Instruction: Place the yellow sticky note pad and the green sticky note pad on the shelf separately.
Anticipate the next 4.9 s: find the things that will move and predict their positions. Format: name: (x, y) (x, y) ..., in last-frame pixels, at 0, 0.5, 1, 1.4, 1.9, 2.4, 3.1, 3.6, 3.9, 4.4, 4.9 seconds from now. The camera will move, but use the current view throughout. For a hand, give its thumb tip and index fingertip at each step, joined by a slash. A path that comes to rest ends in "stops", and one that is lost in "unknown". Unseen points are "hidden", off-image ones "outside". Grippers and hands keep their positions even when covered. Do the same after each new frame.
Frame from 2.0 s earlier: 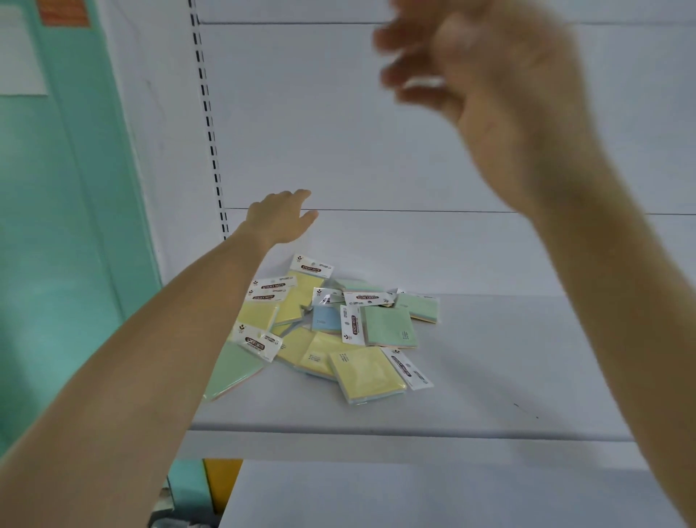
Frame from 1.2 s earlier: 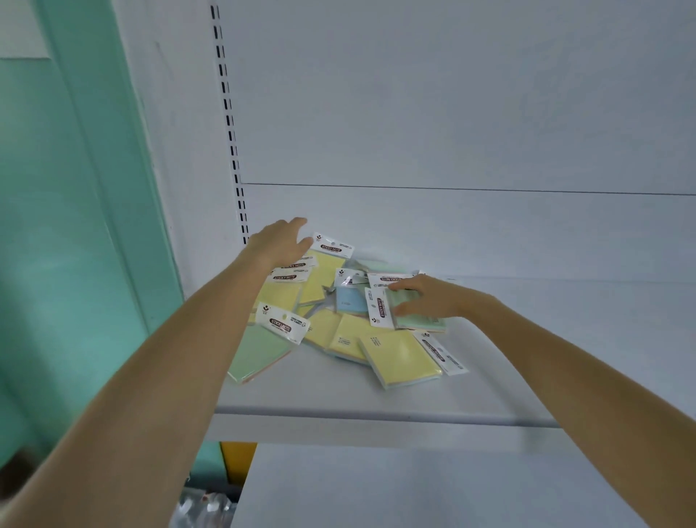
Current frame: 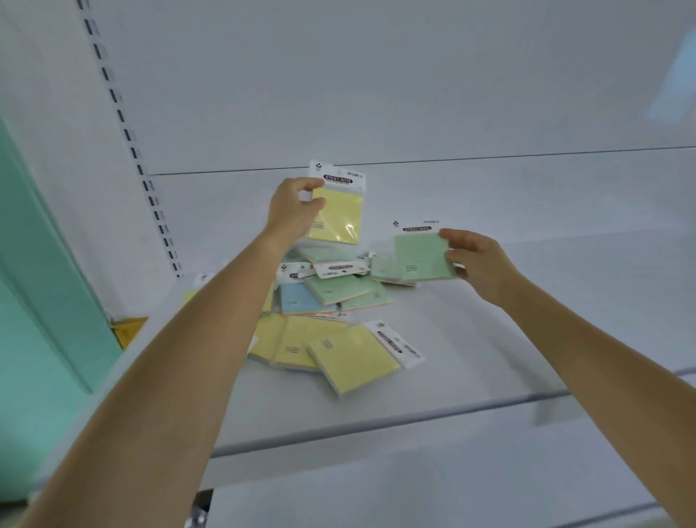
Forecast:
yellow sticky note pad: (336, 209) (584, 259) (671, 235) (682, 244) (677, 246) stops
green sticky note pad: (422, 253) (678, 282) outside outside outside outside outside stops
yellow sticky note pad: (218, 303) (218, 303) (218, 303) (218, 303) (218, 303) (218, 303) (218, 303) (218, 303) (216, 307) (212, 314) (231, 290)
left hand: (321, 200)/(323, 181) (559, 251)/(553, 234) (646, 229)/(645, 219) (663, 236)/(659, 229) (686, 250)/(649, 239) (689, 248)/(651, 238) (599, 227)/(565, 211) (355, 307)/(327, 293) (263, 284)/(243, 269) (252, 284)/(202, 295) (210, 287)/(220, 252)
right hand: (450, 256)/(437, 236) outside outside outside outside outside (642, 247)/(615, 229) (475, 289)/(451, 275) (402, 260)/(397, 253) (381, 270)/(400, 268) (416, 257)/(401, 239)

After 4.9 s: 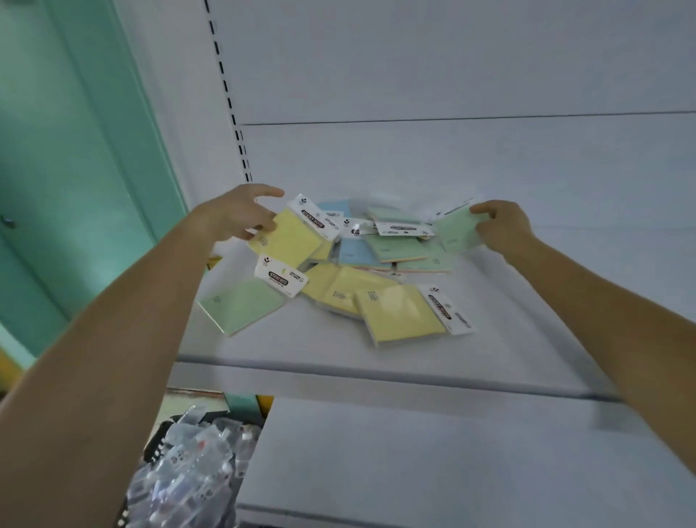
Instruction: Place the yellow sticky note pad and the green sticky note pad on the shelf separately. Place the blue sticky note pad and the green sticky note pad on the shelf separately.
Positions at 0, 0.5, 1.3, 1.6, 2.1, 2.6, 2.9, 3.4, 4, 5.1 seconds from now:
yellow sticky note pad: (291, 234) (354, 194) outside outside outside outside outside outside hidden hidden
green sticky note pad: (459, 228) (483, 218) outside outside outside outside outside outside outside outside
left hand: (275, 229)/(288, 199) (332, 192)/(340, 170) outside outside outside outside outside outside outside (339, 240)/(322, 228)
right hand: (487, 227)/(475, 207) (517, 229)/(507, 198) outside outside outside outside outside outside outside (405, 209)/(401, 198)

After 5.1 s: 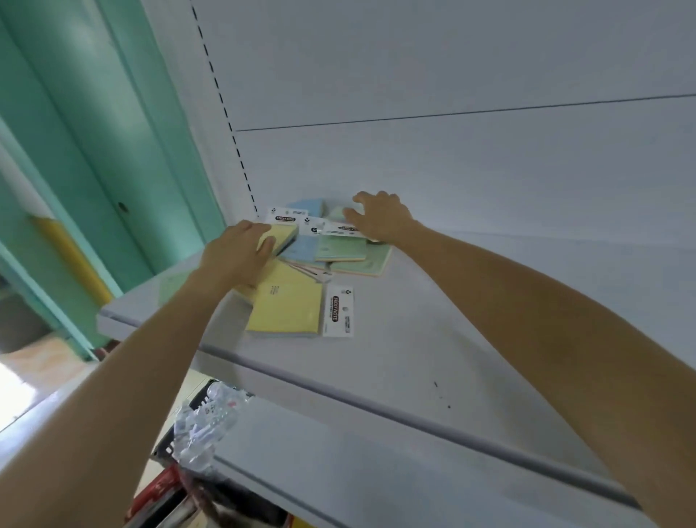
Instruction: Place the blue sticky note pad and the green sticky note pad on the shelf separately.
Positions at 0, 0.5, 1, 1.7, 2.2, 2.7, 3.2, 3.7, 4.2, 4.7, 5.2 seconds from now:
blue sticky note pad: (307, 207) (307, 207) (304, 205) (294, 176) (323, 190) (497, 214) outside outside outside stops
green sticky note pad: (340, 212) (347, 214) (362, 213) (369, 213) (363, 261) (670, 275) outside outside outside outside hidden
left hand: (270, 236)/(267, 224) (275, 211)/(284, 195) (297, 209)/(297, 189) (287, 169)/(283, 141) (319, 182)/(316, 153) (487, 200)/(479, 183) outside outside outside outside outside
right hand: (348, 210)/(357, 199) (348, 211)/(349, 195) (362, 218)/(364, 200) (375, 215)/(385, 183) (382, 253)/(380, 231) outside/(692, 249) outside outside outside outside outside

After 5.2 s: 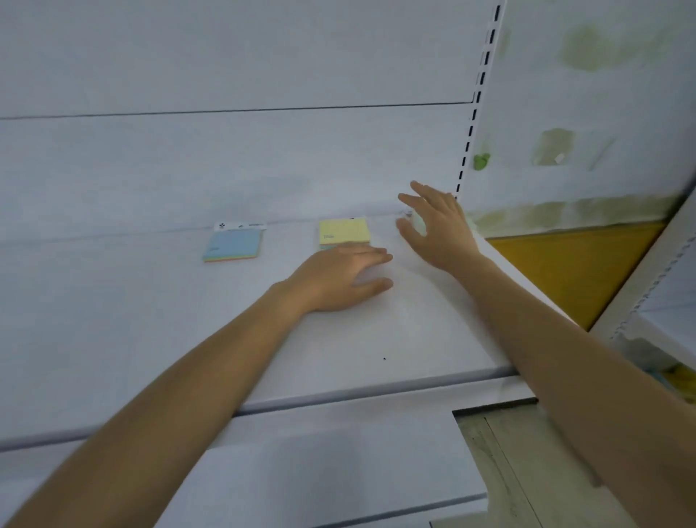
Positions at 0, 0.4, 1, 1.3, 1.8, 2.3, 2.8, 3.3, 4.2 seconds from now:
blue sticky note pad: outside outside outside outside outside outside outside outside (193, 225)
green sticky note pad: outside outside outside outside outside outside outside outside (255, 246)
left hand: (391, 277)/(395, 248) (198, 289)/(215, 259) outside outside outside outside outside outside (183, 214)/(188, 199)
right hand: (397, 218)/(402, 198) (223, 217)/(223, 190) outside outside outside outside outside outside (314, 257)/(318, 220)

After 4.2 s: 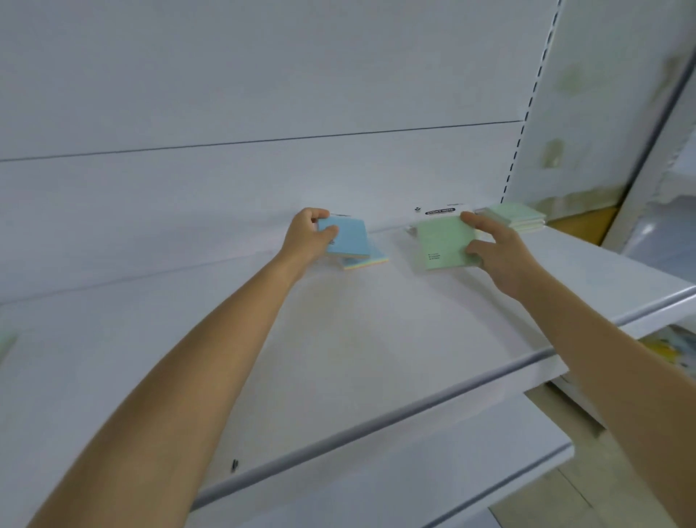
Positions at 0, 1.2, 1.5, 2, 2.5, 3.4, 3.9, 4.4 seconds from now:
blue sticky note pad: (344, 235) (360, 248) stops
green sticky note pad: (446, 240) (522, 202) (514, 209) stops
left hand: (332, 226)/(323, 214) (532, 249)/(524, 236) (528, 260)/(518, 247) (525, 259)/(515, 246) (504, 253)/(496, 236) outside outside outside
right hand: (468, 248)/(460, 218) (549, 199)/(538, 183) (540, 206)/(524, 206) (526, 210)/(521, 194) (487, 211)/(468, 191) outside outside outside

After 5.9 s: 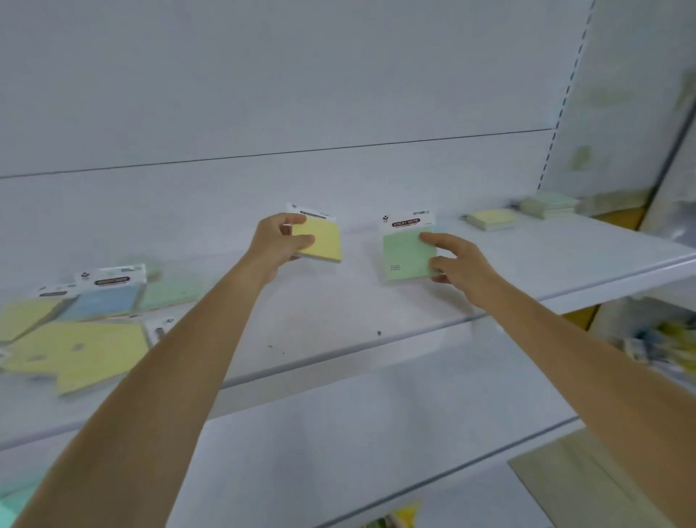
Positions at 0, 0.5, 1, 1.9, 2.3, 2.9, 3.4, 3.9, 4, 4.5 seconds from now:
yellow sticky note pad: (316, 236) (457, 204) (504, 200) (515, 207) (515, 207) (515, 207) (515, 207) hidden hidden hidden
green sticky note pad: (409, 251) (521, 232) (562, 192) (575, 177) (571, 189) (584, 186) (594, 186) hidden hidden hidden
left hand: (313, 238)/(307, 218) (438, 212)/(438, 196) (488, 208)/(484, 198) (553, 208)/(537, 204) (578, 238)/(562, 232) (570, 237)/(556, 226) (472, 247)/(459, 234) (208, 305)/(195, 290) (163, 310)/(151, 295) (116, 292)/(91, 280)
right hand: (435, 262)/(420, 236) (542, 242)/(523, 218) (580, 204)/(565, 184) (580, 181)/(566, 171) (574, 191)/(560, 191) (560, 198)/(549, 190) (474, 208)/(453, 200) (266, 268)/(251, 250) (237, 269)/(223, 253) (174, 296)/(171, 274)

